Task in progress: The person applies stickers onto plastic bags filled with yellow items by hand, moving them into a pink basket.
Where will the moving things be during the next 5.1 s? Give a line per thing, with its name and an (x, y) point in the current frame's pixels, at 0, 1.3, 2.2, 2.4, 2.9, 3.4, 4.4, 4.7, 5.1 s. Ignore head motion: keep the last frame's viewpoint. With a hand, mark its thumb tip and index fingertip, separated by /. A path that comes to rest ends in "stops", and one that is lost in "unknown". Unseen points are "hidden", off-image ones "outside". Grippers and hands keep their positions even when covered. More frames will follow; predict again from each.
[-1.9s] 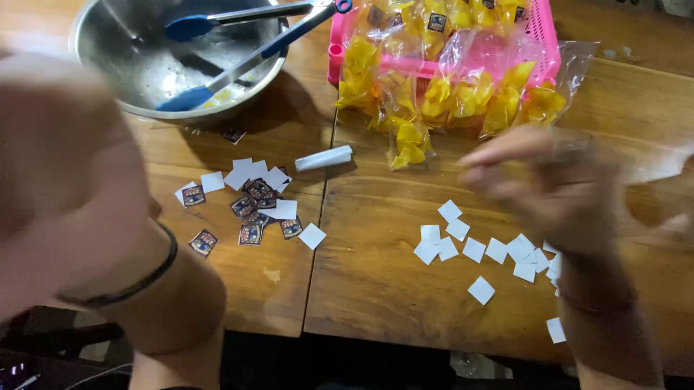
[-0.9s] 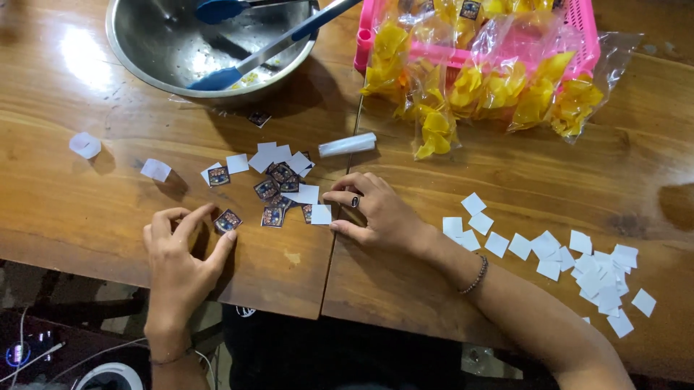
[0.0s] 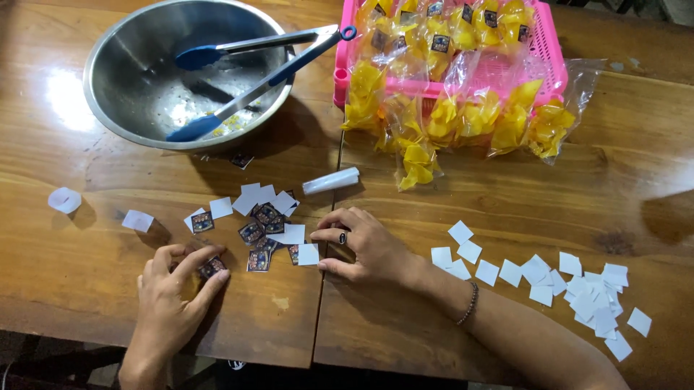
black printed sticker: (211, 268) (220, 248) (362, 205) (361, 208) (382, 182) (416, 158) (416, 158) (409, 166) (407, 178)
plastic bag of yellow pieces: (414, 156) (414, 156) (414, 156) (414, 156) (414, 156) (414, 156) (411, 153) (404, 160) (403, 168)
white sticker backing square: hidden hidden hidden hidden (356, 199) (361, 208) (366, 214) stops
left hand: (223, 277)/(219, 250) (212, 253)/(211, 252) (354, 189)/(361, 194) (354, 193)/(360, 198) (351, 196)/(348, 192) (358, 204)/(356, 200) (417, 140)/(400, 142) (415, 124)/(396, 131) (412, 119)/(415, 126)
right hand: (320, 267)/(311, 237) (318, 265)/(308, 239) (361, 201)/(363, 184) (361, 200)/(360, 193) (388, 173)/(386, 176) (415, 153)/(423, 134) (405, 158)/(437, 125) (403, 170)/(430, 121) (401, 161)/(421, 118)

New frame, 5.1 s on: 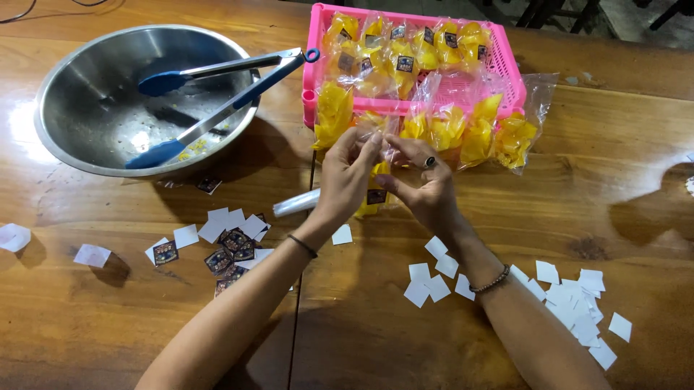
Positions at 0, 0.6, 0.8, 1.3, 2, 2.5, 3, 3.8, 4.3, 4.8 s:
black printed sticker: (376, 196) (368, 205) (370, 198) (373, 193) (425, 74) stops
plastic bag of yellow pieces: (373, 186) (370, 199) (373, 193) (367, 190) (424, 72) (424, 79) stops
white sticker backing square: (342, 234) (342, 234) (342, 234) (342, 234) (342, 234) (392, 258) hidden hidden hidden hidden
black sticker with white back: (282, 282) (282, 282) (282, 282) (282, 282) (282, 282) (282, 282) (279, 277) (359, 207) (277, 243) (277, 243)
left hand: (379, 137)/(382, 144) (354, 155)/(366, 154) (379, 167)/(363, 175) (354, 151)/(355, 178) (327, 245)/(329, 206) (396, 259)/(391, 258) (280, 289)/(286, 267) (355, 214)/(355, 202) (281, 227)/(276, 219) (224, 296)/(223, 263)
right hand: (371, 179)/(387, 135) (364, 202)/(375, 177) (371, 199)/(381, 172) (372, 199)/(373, 168) (435, 77)/(443, 56) (430, 30)/(444, 16) (379, 273)/(369, 253) (361, 222)/(359, 198) (331, 262)/(326, 263) (313, 293)/(288, 280)

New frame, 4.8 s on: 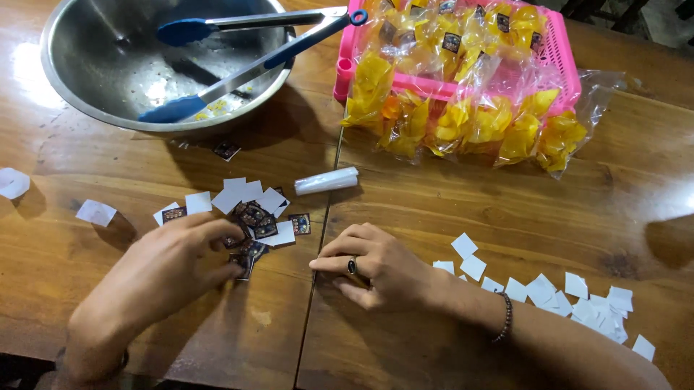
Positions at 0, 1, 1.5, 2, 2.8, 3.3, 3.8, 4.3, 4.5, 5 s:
black printed sticker: (239, 266) (294, 241) (330, 234) (327, 237) (394, 136) (380, 111) (364, 103) (370, 104) stops
white sticker backing square: hidden hidden hidden hidden (408, 287) (443, 293) hidden hidden hidden hidden
left hand: (237, 274)/(239, 238) (299, 251)/(287, 242) (333, 250)/(329, 236) (331, 253)/(329, 237) (407, 278)/(399, 285) (437, 285)/(426, 286) (431, 284)/(419, 284) (409, 250)/(399, 257) (296, 225)/(288, 223) (256, 238)/(276, 222)
right hand: (334, 282)/(310, 266) (330, 255)/(320, 219) (338, 234)/(326, 219) (338, 235)/(331, 232) (399, 130)/(386, 122) (380, 105)/(376, 96) (366, 99)/(352, 91) (359, 132)/(359, 129) (366, 191)/(366, 191) (352, 221)/(350, 224)

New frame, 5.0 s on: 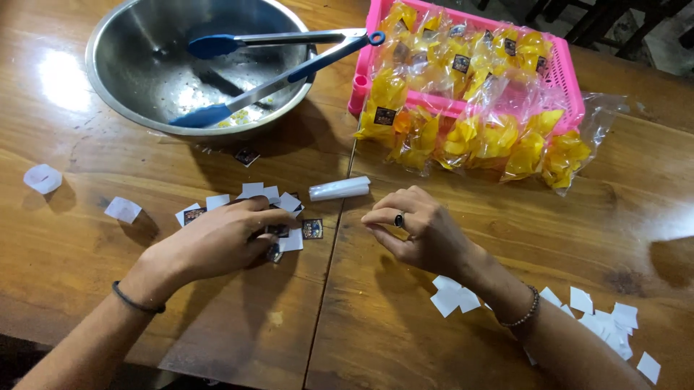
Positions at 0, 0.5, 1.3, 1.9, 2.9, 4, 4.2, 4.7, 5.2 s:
black printed sticker: hidden hidden hidden (307, 224) (384, 227) (378, 236) (373, 240) (440, 165) (430, 139)
left hand: (275, 238)/(294, 224) (268, 248)/(275, 209) (253, 221)/(258, 210) (299, 226)/(303, 228) (367, 224)/(369, 201) (372, 227)/(378, 217) (371, 230)/(372, 217) (357, 223)/(357, 212) (357, 224)/(361, 214)
right hand: (367, 224)/(366, 227) (378, 227)/(377, 229) (374, 234)/(371, 234) (369, 236)/(369, 233) (391, 227)/(389, 208) (378, 229)/(373, 226) (376, 236)/(373, 231) (439, 169)/(440, 156) (437, 138)/(431, 125)

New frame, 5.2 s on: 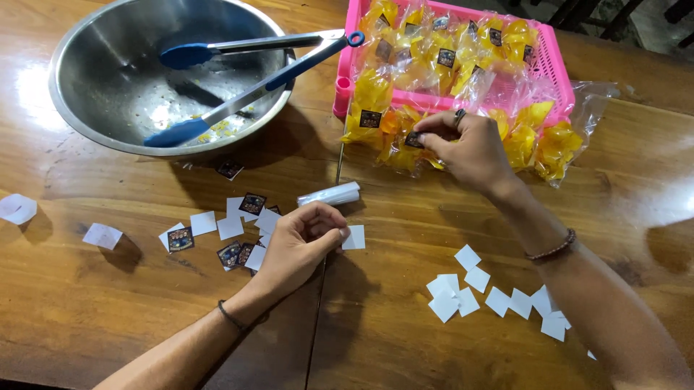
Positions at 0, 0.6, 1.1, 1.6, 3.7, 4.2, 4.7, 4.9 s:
white sticker backing square: (354, 237) (353, 238) (358, 238) (403, 249) (460, 260) stops
black sticker with white back: hidden hidden hidden hidden (260, 258) (252, 258) (234, 238) (249, 259)
left hand: (345, 233)/(348, 223) (344, 234)/(347, 224) (348, 236)/(351, 226) (343, 222)/(341, 212) (259, 269)/(249, 234) (252, 269)/(253, 244) (234, 252)/(228, 237) (249, 272)/(248, 259)
right hand: (423, 139)/(415, 125) (410, 141)/(407, 132) (395, 159)/(397, 160) (401, 246)/(392, 243) unknown

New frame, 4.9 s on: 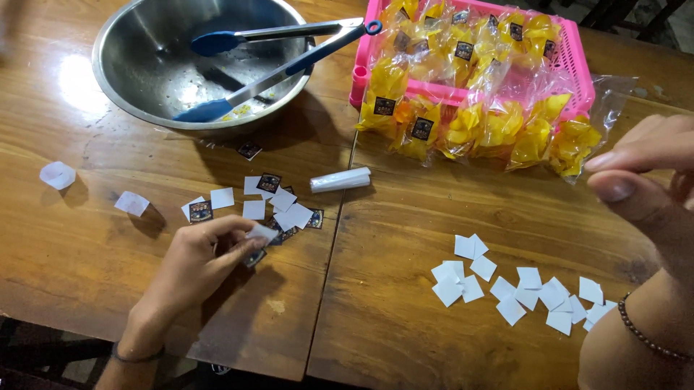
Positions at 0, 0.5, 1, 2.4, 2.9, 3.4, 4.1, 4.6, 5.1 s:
black sticker with white back: (261, 233) (269, 229) (317, 243) (320, 234) (329, 239) (326, 260) (300, 253) stops
left hand: (260, 244)/(260, 234) (272, 236)/(272, 229) (322, 247)/(322, 242) (316, 244)/(320, 222) (328, 244)/(330, 227) (220, 225)/(200, 196) (254, 160)/(246, 151) (250, 170)/(234, 193) (243, 169)/(249, 151)
right hand: (599, 178)/(600, 170) (437, 211)/(445, 208) (328, 244)/(312, 230) (347, 245)/(333, 208) (340, 239)/(321, 224) (332, 258)/(324, 248) (323, 254)/(313, 240) (323, 248)/(314, 239) (325, 248)/(313, 240)

